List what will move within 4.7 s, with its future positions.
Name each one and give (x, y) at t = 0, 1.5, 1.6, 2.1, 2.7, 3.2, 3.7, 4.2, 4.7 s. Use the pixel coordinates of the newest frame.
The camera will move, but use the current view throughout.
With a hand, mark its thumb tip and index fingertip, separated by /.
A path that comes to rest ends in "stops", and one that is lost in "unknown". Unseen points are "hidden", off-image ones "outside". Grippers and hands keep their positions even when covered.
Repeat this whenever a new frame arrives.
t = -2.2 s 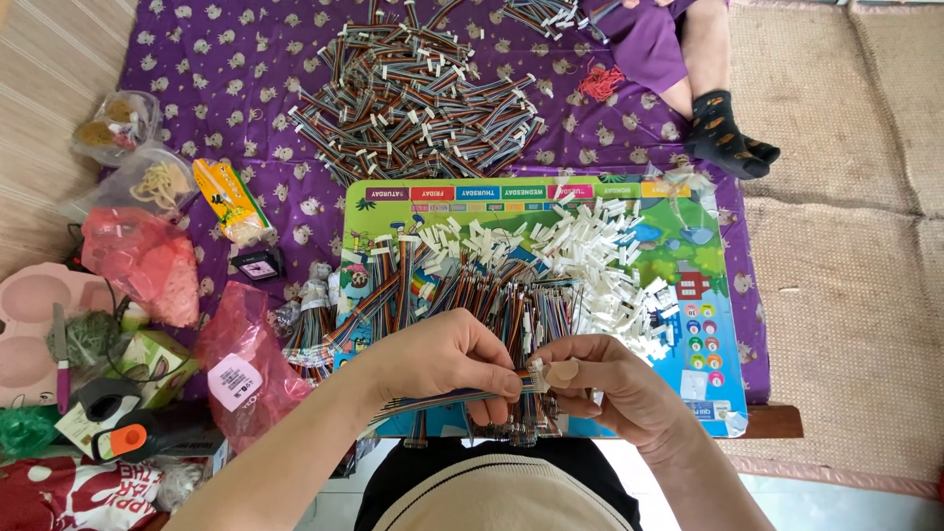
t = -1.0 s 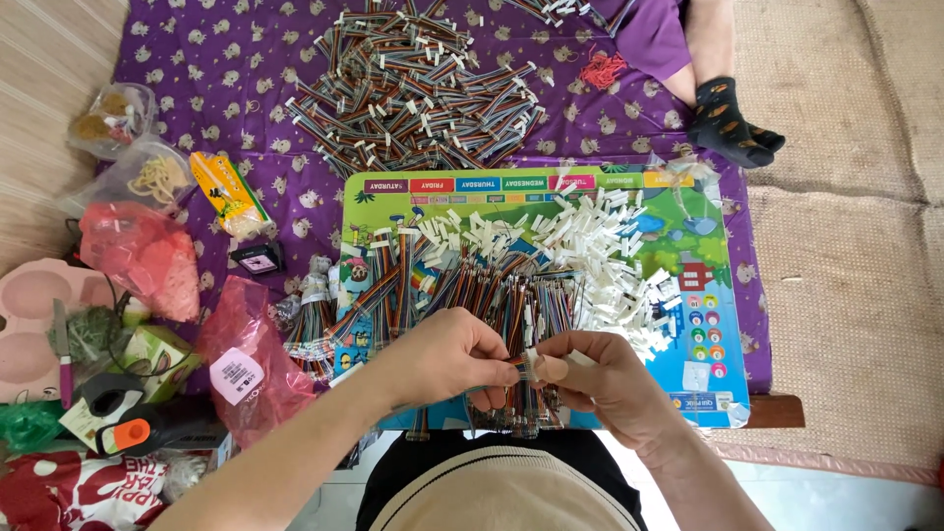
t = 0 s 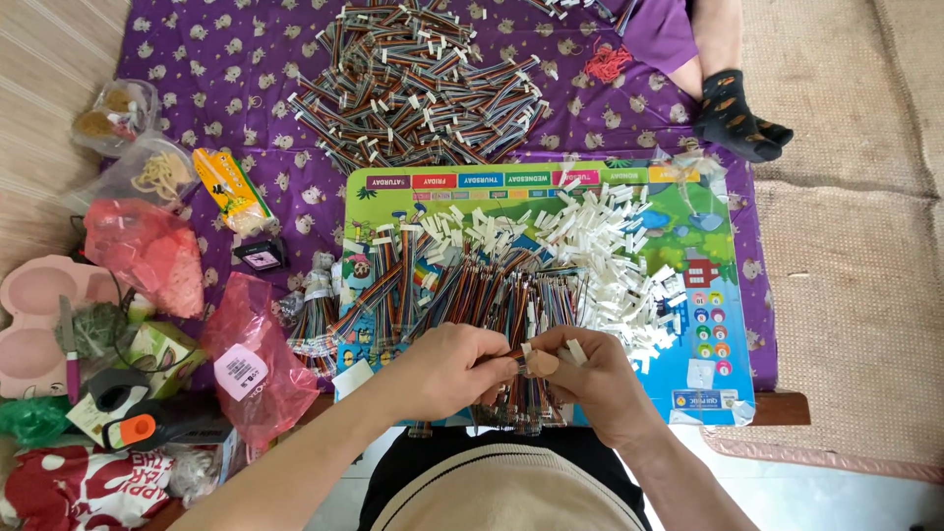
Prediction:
multicolored ribbon cable: hidden hidden hidden (544, 314) (504, 314) (511, 333) (500, 370) (491, 380) (478, 391)
left hand: (518, 366)/(491, 392) (491, 350)/(487, 368) (492, 347)/(489, 369) (536, 360)/(558, 350) (507, 283)/(523, 280) (523, 279)/(540, 275) (545, 325)/(547, 344) (536, 333)/(544, 346) (531, 340)/(539, 350)
right hand: (531, 357)/(530, 358) (497, 356)/(512, 365) (501, 357)/(506, 372) (536, 377)/(535, 405) (522, 385)/(557, 407) (516, 405)/(533, 425) (527, 294)/(517, 300) (541, 302)/(527, 311) (506, 321)/(503, 330)

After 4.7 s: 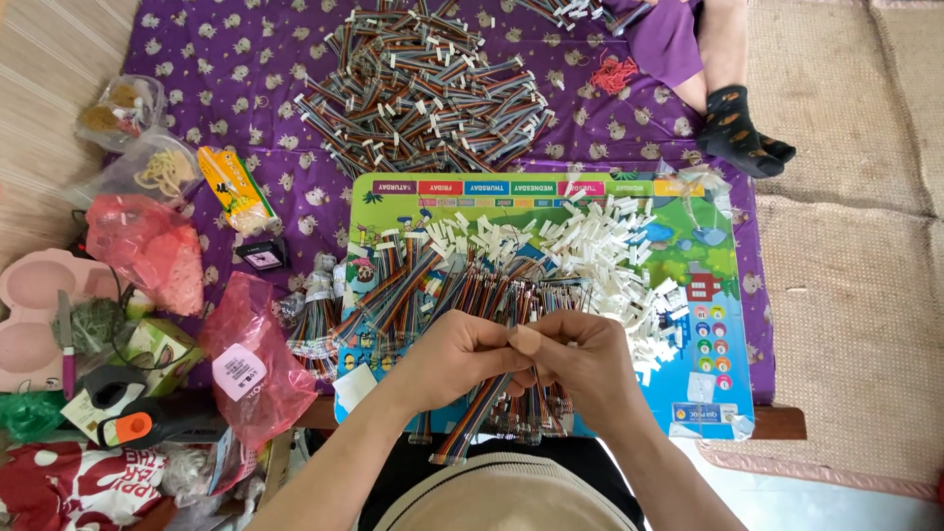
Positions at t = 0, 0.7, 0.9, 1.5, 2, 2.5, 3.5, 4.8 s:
multicolored ribbon cable: (481, 401) (466, 391) (465, 399) (464, 401) (479, 371) (438, 394) stops
small white plastic connector: hidden hidden hidden (517, 349) (525, 366) (529, 371) (527, 372) (530, 383)
left hand: (535, 352)/(543, 362) (515, 337)/(525, 345) (508, 353)/(523, 363) (516, 372)/(532, 373) (520, 385)/(530, 394) (516, 388)/(511, 402) (515, 386)/(509, 399) (513, 393)/(513, 406)
right hand: (510, 332)/(507, 340) (547, 319)/(521, 315) (543, 340)/(522, 313) (542, 342)/(523, 335) (533, 371)/(522, 358) (543, 369)/(524, 356) (547, 374)/(524, 353) (540, 386)/(532, 380)

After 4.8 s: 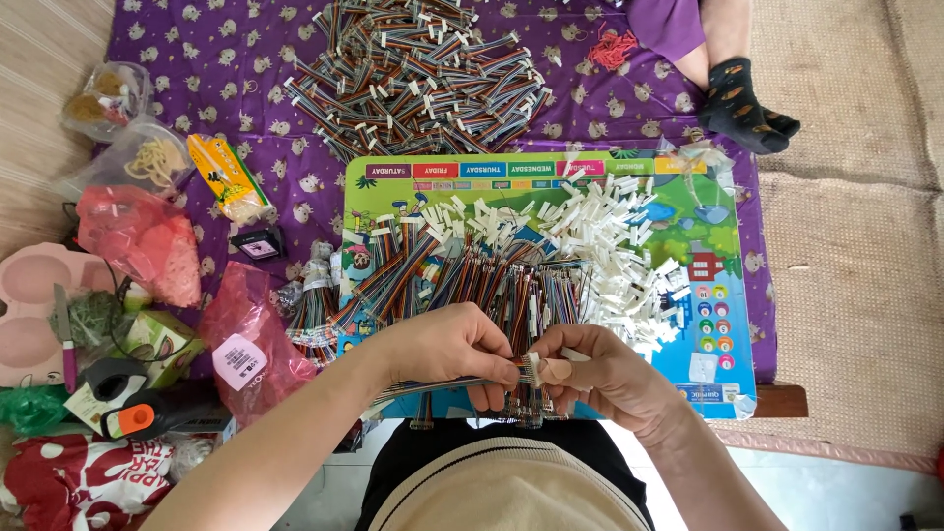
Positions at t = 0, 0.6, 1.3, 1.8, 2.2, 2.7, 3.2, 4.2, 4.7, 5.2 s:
multicolored ribbon cable: (440, 383) (497, 354) (492, 349) (464, 325) (391, 280) stops
multicolored ribbon cable: hidden hidden hidden hidden hidden (479, 325) (524, 316) (509, 303) (510, 318) (518, 334)
small white plastic connector: (533, 367) (526, 356) (531, 341) (497, 313) hidden hidden hidden hidden hidden hidden
left hand: (515, 379)/(516, 391) (521, 367)/(515, 385) (517, 356)/(500, 378) (493, 332)/(488, 348) (440, 347)/(436, 347) (479, 383)/(469, 393) (548, 383)/(538, 381) (554, 364)/(567, 353) (526, 330)/(543, 323) (506, 276)/(529, 285)
right hand: (543, 371)/(534, 365) (525, 360)/(529, 362) (535, 349)/(531, 345) (530, 325)/(525, 325) (601, 308)/(586, 303) (490, 372)/(494, 397) (556, 368)/(561, 408) (540, 376)/(550, 395) (539, 388)/(552, 402) (544, 397)/(555, 409)

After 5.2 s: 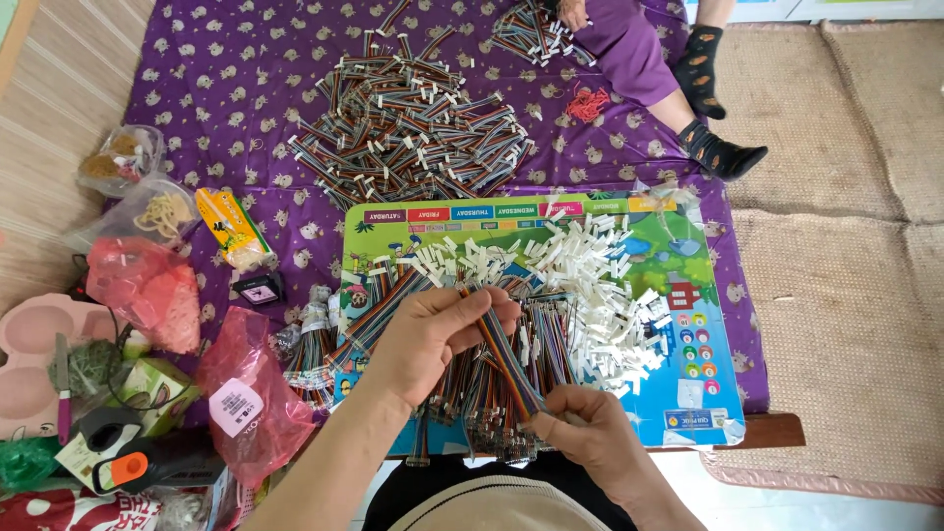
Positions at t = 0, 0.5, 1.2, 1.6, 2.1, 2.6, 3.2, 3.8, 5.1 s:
multicolored ribbon cable: (503, 354) (497, 410) (490, 415) (491, 419) (487, 419) (466, 407) (454, 408) (448, 423) (428, 414)
small white plastic connector: hidden hidden hidden hidden hidden hidden hidden (519, 373) (520, 397)
left hand: (487, 298)/(509, 306) (539, 366)/(531, 384) (533, 372)/(530, 387) (535, 375)/(519, 397) (529, 371)/(536, 381) (522, 357)/(530, 369) (515, 364)/(522, 368) (507, 395)/(511, 405) (507, 409)/(500, 424)
right hand: (531, 417)/(542, 429) (535, 332)/(516, 352) (527, 335)/(515, 345) (536, 338)/(517, 347) (521, 339)/(510, 342) (533, 328)/(532, 360) (527, 342)/(519, 358) (532, 382)/(520, 355) (538, 401)/(526, 387)

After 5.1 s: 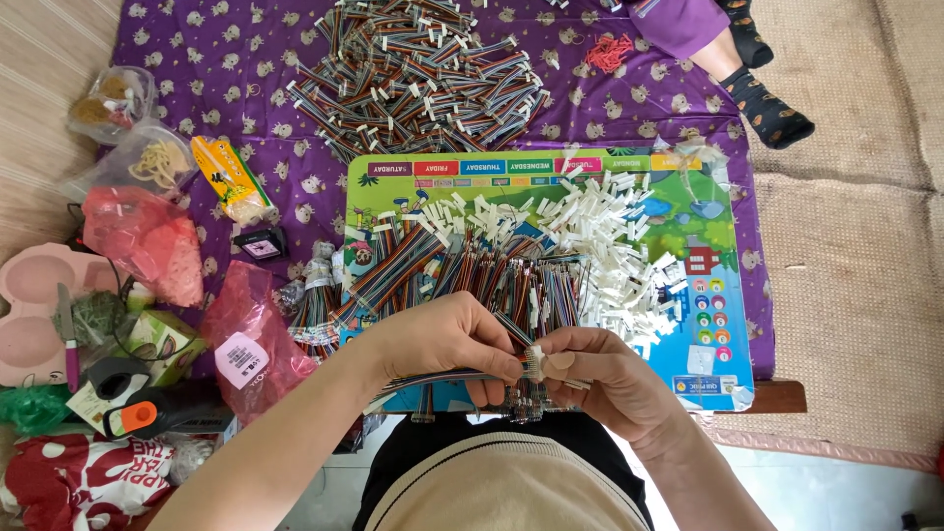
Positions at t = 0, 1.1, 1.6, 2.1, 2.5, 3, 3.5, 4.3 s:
multicolored ribbon cable: (440, 376) (453, 366) (439, 371) (465, 368) (477, 371) (473, 365) (490, 361) (496, 358)
left hand: (524, 375)/(515, 389) (521, 367)/(517, 377) (502, 365)/(504, 373) (512, 363)/(505, 385) (512, 372)/(493, 396) (505, 341)/(509, 352) (511, 338)/(508, 351) (512, 372)/(506, 388)
right hand: (552, 365)/(540, 351) (535, 367)/(526, 350) (538, 373)/(529, 358) (537, 362)/(533, 351) (519, 371)/(527, 371) (538, 373)/(532, 359) stops

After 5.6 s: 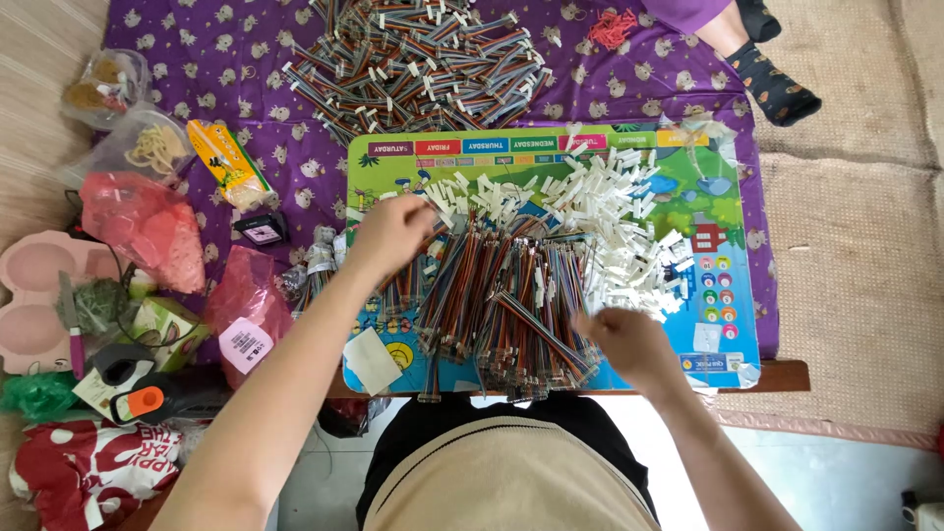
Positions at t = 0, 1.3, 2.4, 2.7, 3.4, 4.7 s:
multicolored ribbon cable: hidden (521, 284) (505, 342) (505, 343) (490, 348) (472, 360)
left hand: (433, 221)/(437, 225) (536, 264)/(550, 259) (555, 296)/(560, 302) (560, 292)/(567, 298) (558, 299)/(558, 310) (536, 335)/(544, 344)
right hand: (589, 325)/(589, 344) (530, 352)/(542, 373) (568, 270)/(556, 280) (572, 271)/(558, 273) (563, 272)/(551, 271) (547, 332)/(538, 315)

